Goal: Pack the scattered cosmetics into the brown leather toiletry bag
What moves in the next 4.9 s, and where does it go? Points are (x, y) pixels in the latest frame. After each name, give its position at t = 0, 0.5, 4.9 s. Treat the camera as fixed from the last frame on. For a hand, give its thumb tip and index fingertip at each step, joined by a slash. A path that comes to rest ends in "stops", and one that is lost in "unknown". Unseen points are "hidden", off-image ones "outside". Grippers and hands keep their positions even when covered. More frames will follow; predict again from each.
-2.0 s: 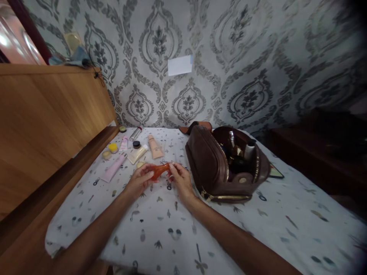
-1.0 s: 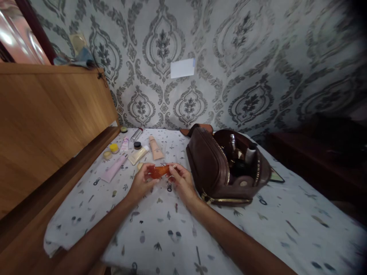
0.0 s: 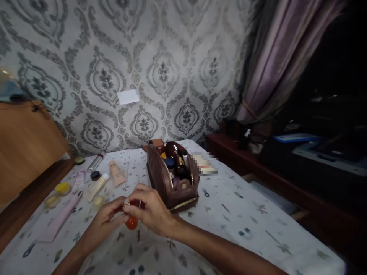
orange perfume bottle: (131, 218) (177, 197) (164, 146)
left hand: (131, 213)/(135, 210) (157, 186)/(163, 177) (160, 176)/(171, 167)
right hand: (120, 208)/(125, 211) (174, 184)/(172, 186) (158, 121)/(159, 126)

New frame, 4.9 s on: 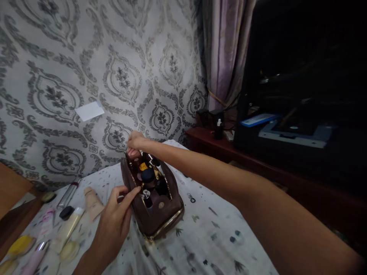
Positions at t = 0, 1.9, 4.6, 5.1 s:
left hand: (127, 203)/(139, 188) (103, 247)/(111, 241) unknown
right hand: (120, 135)/(124, 140) outside outside outside

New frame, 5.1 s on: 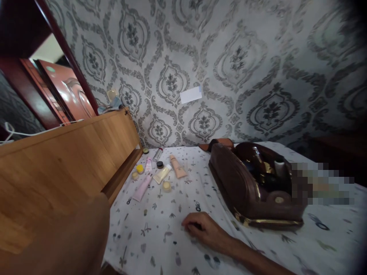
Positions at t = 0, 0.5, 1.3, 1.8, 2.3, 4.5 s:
jar with dark green lid: (146, 151) (146, 151) (146, 151) (146, 151) (146, 151) (162, 156)
right hand: (192, 228)/(183, 231) (187, 224)/(183, 230) (187, 225)/(183, 230) (187, 225)/(182, 229) (187, 226)/(178, 225) unknown

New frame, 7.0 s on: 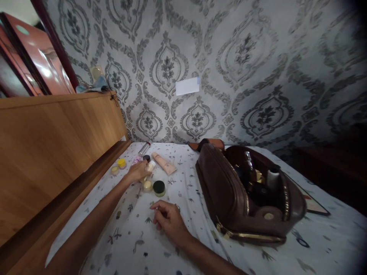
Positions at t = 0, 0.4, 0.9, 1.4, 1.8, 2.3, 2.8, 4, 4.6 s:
silver tube with red cap: (144, 148) (144, 148) (144, 148) (144, 148) (143, 149) (138, 150) (136, 154) stops
left hand: (150, 171)/(147, 166) (155, 168)/(149, 164) (167, 166)/(171, 167) (147, 155)/(149, 151) (142, 154)/(139, 152) (133, 149)/(132, 148) (131, 152)/(130, 152) unknown

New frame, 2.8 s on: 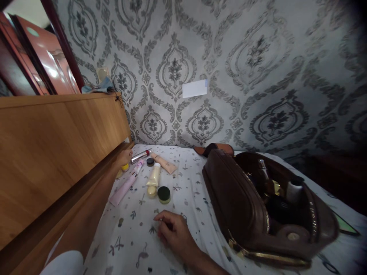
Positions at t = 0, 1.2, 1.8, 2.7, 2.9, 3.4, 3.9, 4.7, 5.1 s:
small pink and white tube: (138, 166) hidden (137, 167) (137, 167) (137, 167) (140, 165) (137, 169) (135, 173) (135, 173)
large pale pink tube: (123, 189) (123, 189) (126, 187) (118, 205) stops

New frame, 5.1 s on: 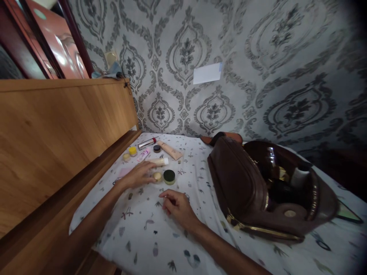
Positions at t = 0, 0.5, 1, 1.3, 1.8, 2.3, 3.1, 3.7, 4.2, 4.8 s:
jar with dark green lid: (169, 177) (169, 177) (169, 177) (166, 179) (169, 178) (170, 177) (176, 175) (177, 174) (173, 166) (254, 133)
large pale pink tube: (124, 173) (134, 175) (132, 175) stops
left hand: (155, 179)/(157, 167) (132, 177)/(140, 174) (141, 175)/(150, 172) (171, 183)/(176, 175) (174, 182)/(175, 171) (172, 184)/(169, 165) (157, 166)/(155, 155) (166, 178)/(169, 172) (167, 180)/(168, 177) (168, 181)/(169, 178)
right hand: (164, 201)/(159, 199) (164, 201)/(159, 199) (164, 201)/(159, 199) (164, 205)/(156, 204) (159, 210)/(152, 203) (181, 183)/(180, 173) (173, 174)/(176, 169) (177, 173)/(181, 166) (190, 163)/(182, 160) (254, 126)/(254, 128)

